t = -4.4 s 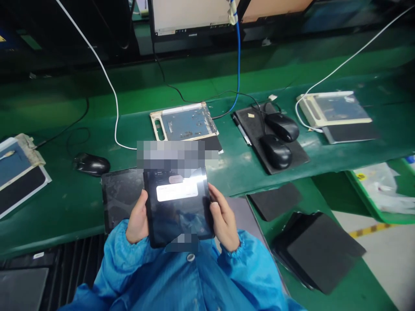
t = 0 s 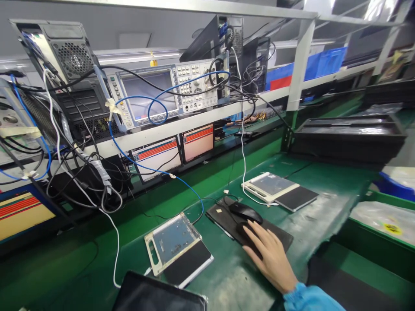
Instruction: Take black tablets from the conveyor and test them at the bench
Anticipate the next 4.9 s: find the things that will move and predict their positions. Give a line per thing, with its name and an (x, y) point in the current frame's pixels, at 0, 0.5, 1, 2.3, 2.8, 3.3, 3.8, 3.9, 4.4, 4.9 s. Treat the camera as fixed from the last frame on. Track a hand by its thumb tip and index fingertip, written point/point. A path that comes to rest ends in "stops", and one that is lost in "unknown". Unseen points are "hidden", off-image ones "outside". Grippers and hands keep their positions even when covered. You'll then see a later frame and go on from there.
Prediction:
black tablet: hidden (236, 279) (241, 269) (189, 304) outside outside outside outside outside (221, 296)
white charging cable: (115, 229) (115, 229) (115, 223) (109, 241) (112, 245) (103, 258) (103, 254) (104, 254) (107, 252) (109, 246)
right hand: (246, 247)/(242, 231) (273, 308)/(270, 290) (271, 288)/(269, 286) (246, 263)/(226, 263) (280, 310)/(273, 307) outside outside outside outside/(291, 309) unknown

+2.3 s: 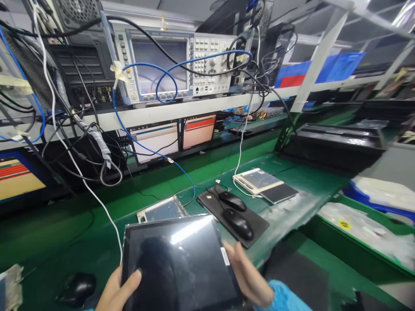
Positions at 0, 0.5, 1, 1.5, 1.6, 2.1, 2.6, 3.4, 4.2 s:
black tablet: (178, 268) (224, 286) (234, 291) (238, 296) (239, 296) (238, 299) (203, 264) (166, 229) (166, 227)
white charging cable: (107, 212) (111, 215) (103, 225) (103, 222) (103, 222) (107, 221) (107, 216) (116, 207) (116, 208)
left hand: (141, 266)/(146, 257) (147, 283)/outside outside outside outside outside outside (144, 239)/(139, 237) (126, 254)/(125, 241)
right hand: (231, 240)/(211, 239) (251, 276)/(245, 274) (257, 281)/(254, 279) (262, 286)/(260, 282) (262, 286)/(261, 282) (261, 282)/(259, 276) unknown

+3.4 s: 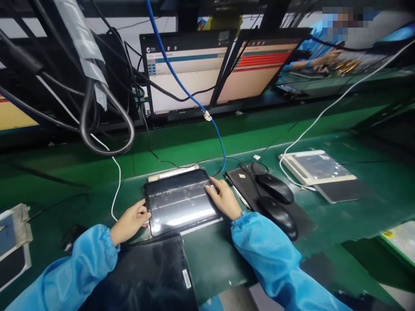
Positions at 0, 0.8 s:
left hand: (154, 213)/(147, 201) (131, 228)/(130, 208)
right hand: (207, 186)/(207, 177) (215, 201)/(217, 186)

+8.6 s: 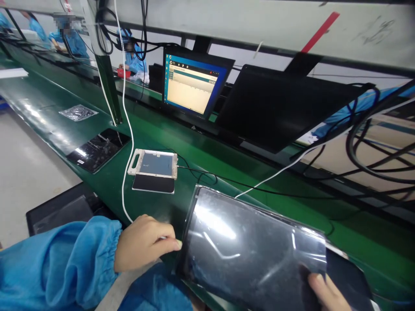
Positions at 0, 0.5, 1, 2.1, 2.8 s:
black tablet: hidden (189, 201) (153, 168) (157, 171) (159, 174)
white charging cable: (132, 138) (115, 114) (107, 102) (114, 107) (114, 107)

